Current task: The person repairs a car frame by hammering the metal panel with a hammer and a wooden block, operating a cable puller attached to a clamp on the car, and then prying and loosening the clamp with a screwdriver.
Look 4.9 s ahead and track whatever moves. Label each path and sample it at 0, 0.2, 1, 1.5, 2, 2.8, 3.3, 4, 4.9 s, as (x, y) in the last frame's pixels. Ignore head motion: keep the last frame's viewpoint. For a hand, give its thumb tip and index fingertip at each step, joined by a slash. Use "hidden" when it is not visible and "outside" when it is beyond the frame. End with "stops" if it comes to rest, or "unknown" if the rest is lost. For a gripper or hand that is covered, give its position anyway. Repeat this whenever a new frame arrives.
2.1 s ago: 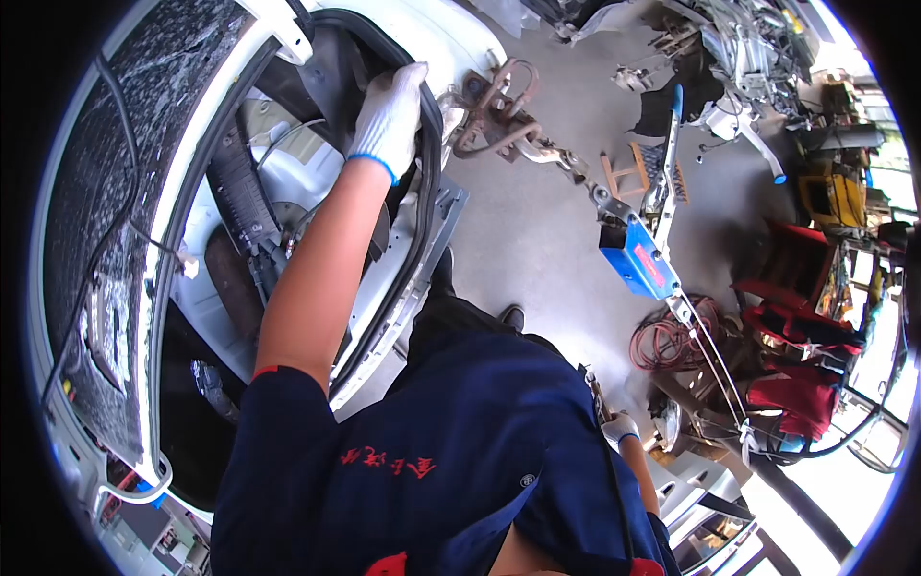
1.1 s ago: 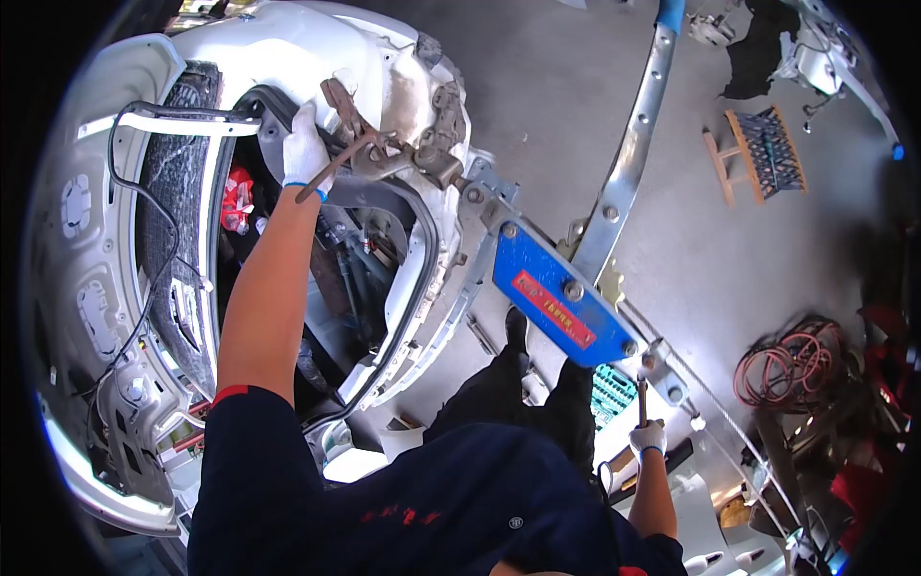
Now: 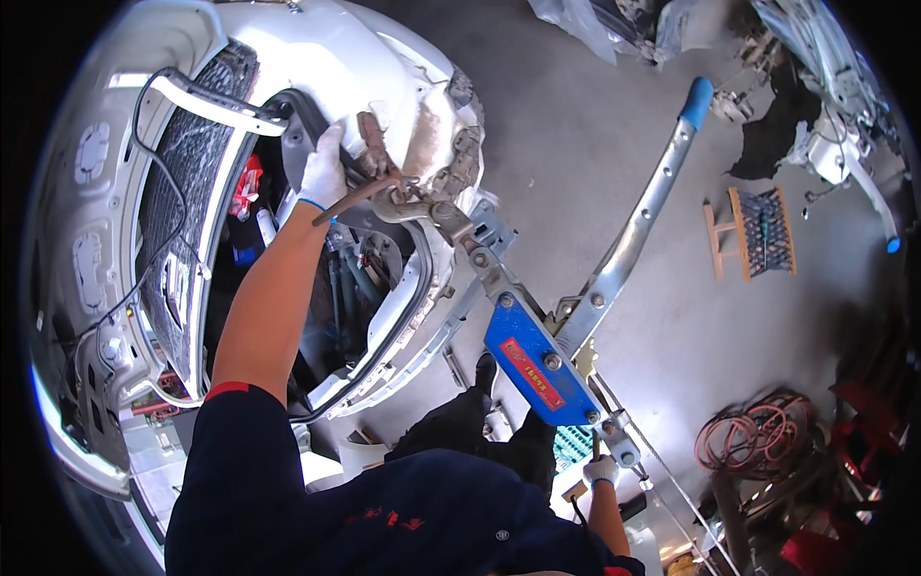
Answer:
wooden-handled body hammer: (596, 446) (596, 444) (605, 430) (604, 437) (603, 444) (582, 455) (549, 428) (542, 432) (538, 442)
wooden block: hidden hidden hidden hidden hidden hidden (525, 465) (518, 464) (512, 479)
left hand: (336, 123)/(361, 128) (329, 125)/(355, 122) (339, 131)/(357, 129) (339, 123)/(361, 129) (337, 128)/(358, 125) (366, 177)/(380, 149) (346, 151)/(356, 155) (381, 167)/(387, 159) (313, 137)/(360, 104)
right hand: (588, 462)/(594, 460) (591, 464)/(596, 462) (600, 454)/(606, 451) (588, 460)/(595, 450) (597, 464)/(603, 463) (571, 484)/(579, 483) (540, 458)/(551, 455) (531, 465)/(542, 460) (526, 472)/(535, 468)

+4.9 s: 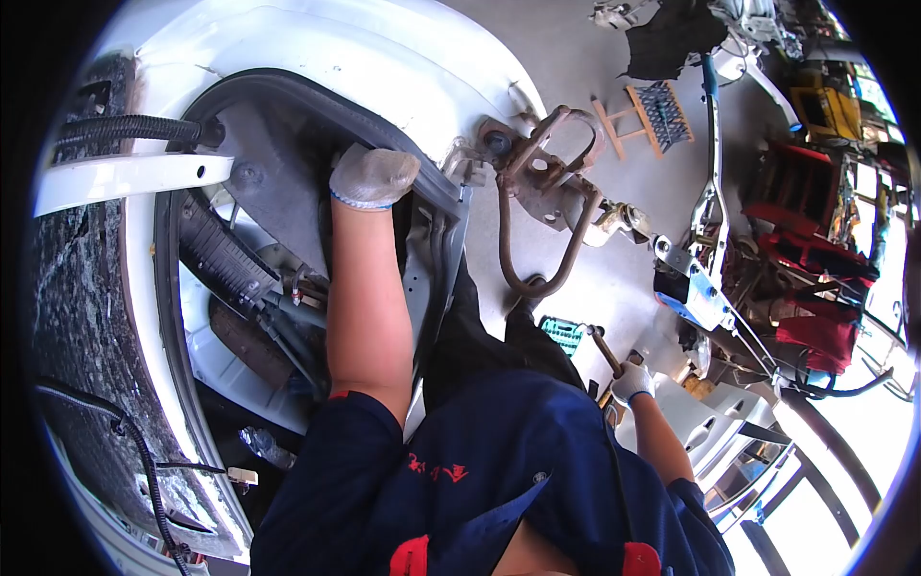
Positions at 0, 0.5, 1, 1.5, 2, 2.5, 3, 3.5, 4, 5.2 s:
wooden-handled body hammer: (607, 354) (607, 357) (604, 364) (605, 353) (596, 363) (617, 427) (780, 459) (763, 466) (720, 402) (470, 520)
wooden block: (609, 393) (607, 392) (632, 369) (631, 357) (628, 351) (603, 426) (570, 395) (511, 480) (412, 185) (461, 179)
left hand: (409, 146)/(473, 79) (380, 113)/(443, 55) (374, 98)/(437, 53) (342, 99)/(399, 54) (365, 153)/(387, 130) (570, 442)/(569, 403) (537, 446)/(545, 400) (570, 478)/(561, 454) (496, 189)/(448, 129) (519, 165)/(482, 135)
right hand: (618, 380)/(617, 374) (618, 382)/(617, 376) (612, 389)/(612, 383) (619, 377)/(617, 371) (624, 378)/(620, 371) (617, 444)/(615, 441) (686, 479)/(700, 460) (653, 501)/(671, 478) (661, 433)/(670, 418) (528, 538)/(545, 511)

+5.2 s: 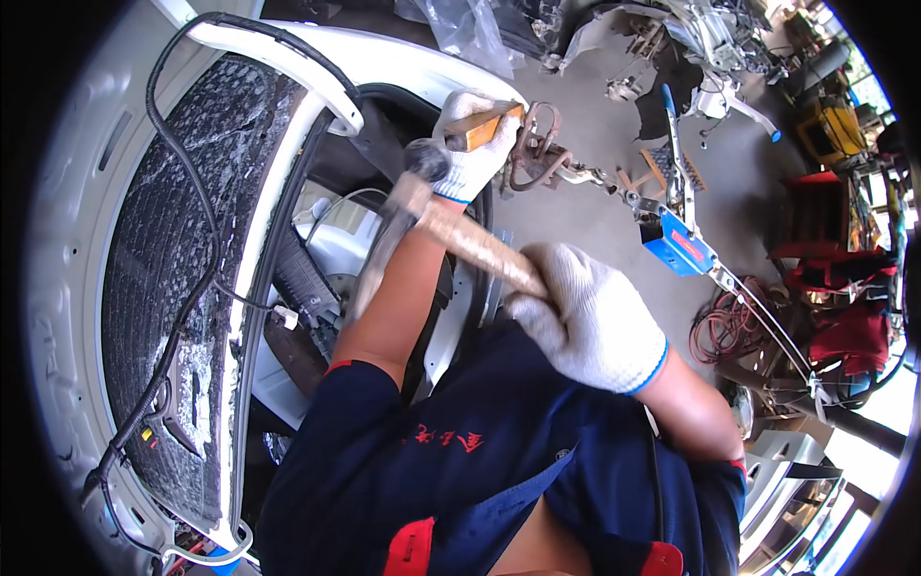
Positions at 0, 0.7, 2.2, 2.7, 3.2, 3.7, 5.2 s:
wooden-handled body hammer: (468, 240) (432, 262) (458, 280) (479, 218) (509, 250) (693, 303) (770, 279)
wooden block: (484, 127) (482, 126) (463, 125) (482, 129) (476, 125) (515, 229) (577, 182)
left hand: (511, 121)/(491, 104) (510, 114)/(487, 104) (497, 110)/(470, 104) (510, 119)/(488, 108) (512, 120)/(488, 111) (537, 219)/(528, 213) (597, 194)/(564, 181)
right hand: (517, 303)/(528, 263) (491, 313)/(514, 279) (513, 320)/(536, 288) (512, 267)/(541, 248) (542, 296)/(568, 280) (689, 330)/(685, 330) (760, 280)/(752, 285)

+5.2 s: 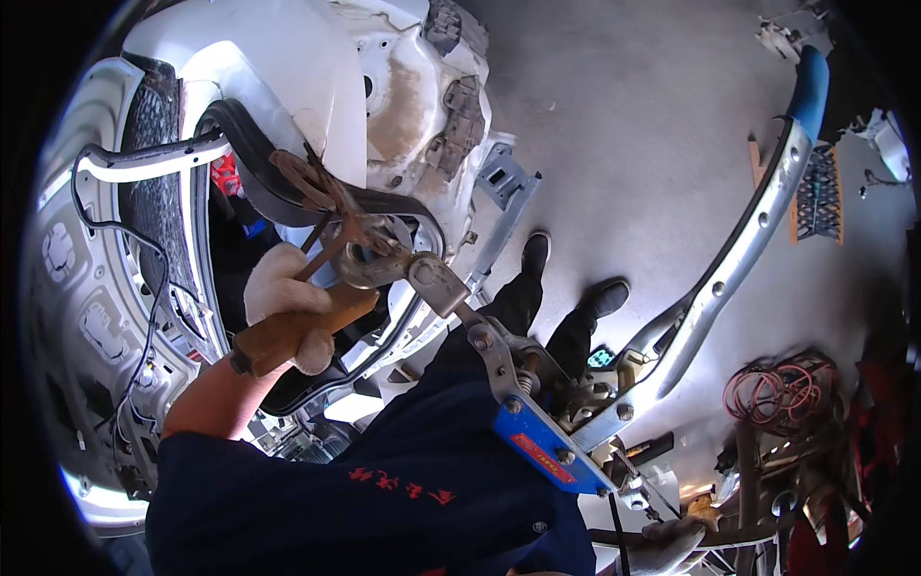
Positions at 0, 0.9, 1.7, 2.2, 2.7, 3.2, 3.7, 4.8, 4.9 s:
wooden-handled body hammer: (712, 539) (706, 535) (712, 538) (713, 539) (702, 544) (703, 537) (689, 555) (681, 564) (685, 565)
wooden block: (302, 328) (298, 324) (302, 330) (306, 325) (311, 308) (324, 364) (448, 465) (401, 389) (399, 379)
left hand: (343, 347)/(320, 299) (335, 352)/(322, 295) (343, 340)/(319, 295) (353, 313)/(324, 304) (336, 332)/(308, 309) (337, 381)/(321, 345) (455, 467)/(453, 463) (404, 390)/(401, 379) (396, 378)/(392, 365)
right hand: (700, 528)/(698, 513) (715, 524)/(691, 516) (708, 524)/(695, 518) (704, 527)/(702, 516) (704, 529)/(695, 513) (716, 518)/(697, 527) (687, 517)/(669, 526) (664, 554)/(672, 540) (662, 551)/(672, 539)

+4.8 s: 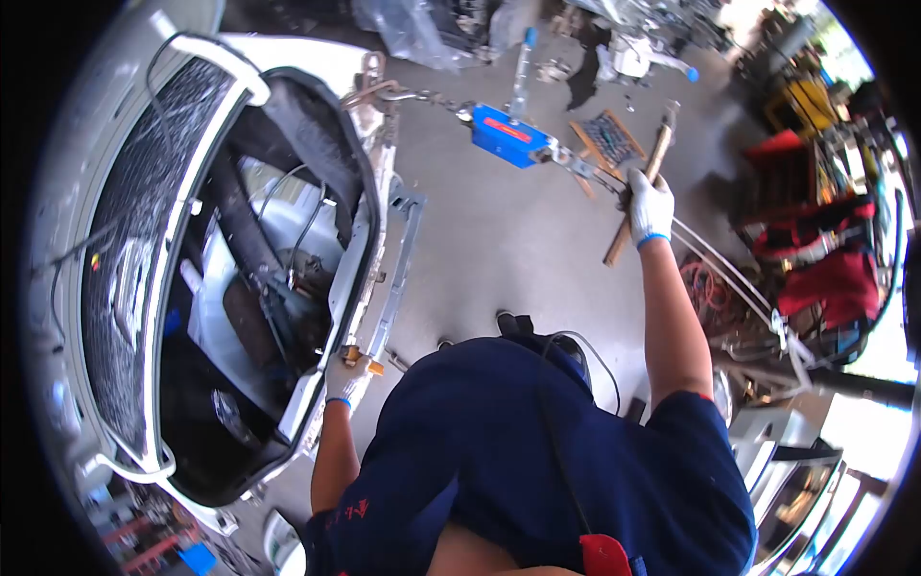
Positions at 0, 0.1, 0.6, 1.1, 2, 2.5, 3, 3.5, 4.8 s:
wooden-handled body hammer: (652, 170) (654, 169) (522, 256) (562, 252) (578, 291) (583, 302) (577, 395) (508, 451) (548, 327)
wooden block: (361, 361) (357, 356) (440, 301) (537, 258) (563, 294) (570, 304) (574, 379) (517, 443) (562, 321)
left hand: (366, 358)/(359, 352) (354, 352)/(346, 343) (407, 291)/(423, 281) (524, 250)/(535, 250) (371, 368)/(368, 374) (399, 409)/(388, 406) (407, 289)/(403, 284) (546, 318)/(543, 311) (607, 244)/(605, 247)
right hand: (632, 168)/(631, 174) (631, 172)/(632, 176) (520, 289)/(535, 281) (573, 295)/(588, 270) (611, 333)/(611, 324) (578, 312)/(575, 303) (568, 394)/(573, 392) (510, 445)/(510, 445) (557, 319)/(557, 327)

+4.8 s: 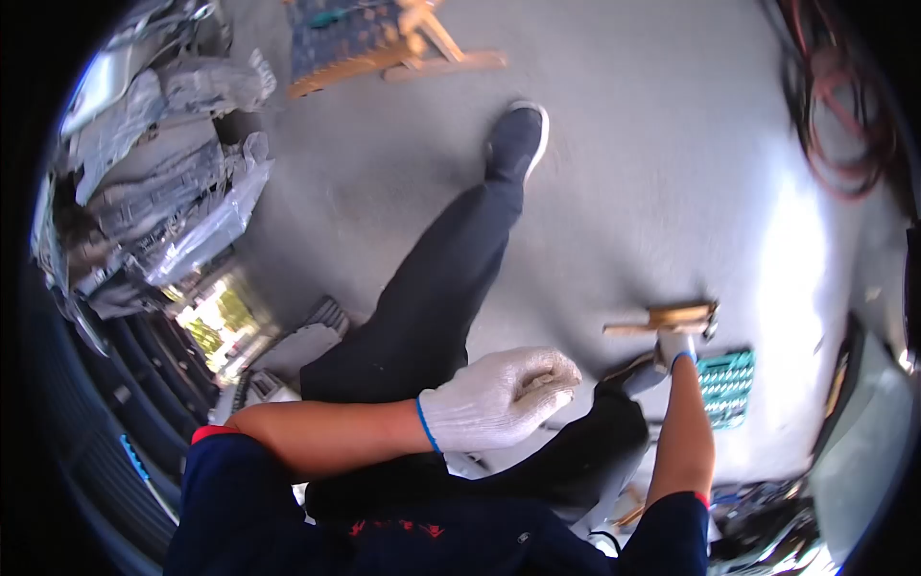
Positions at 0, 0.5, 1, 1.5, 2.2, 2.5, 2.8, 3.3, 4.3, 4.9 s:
left hand: (563, 395)/(570, 391) (426, 197)/(455, 203) (196, 127)/(224, 109) (70, 299)/(85, 284) (176, 559)/(188, 551) (187, 538)/(193, 525) (194, 538)/(188, 522) (164, 526)/(167, 521) outside outside
right hand: (665, 329)/(677, 328) (607, 212)/(599, 205) (418, 76)/(440, 67) (115, 112)/(139, 99) (102, 399)/(108, 397) (156, 480)/(164, 479) (191, 513)/(201, 513) (162, 455)/(172, 455) (188, 489)/(199, 486) (210, 522)/(221, 521)

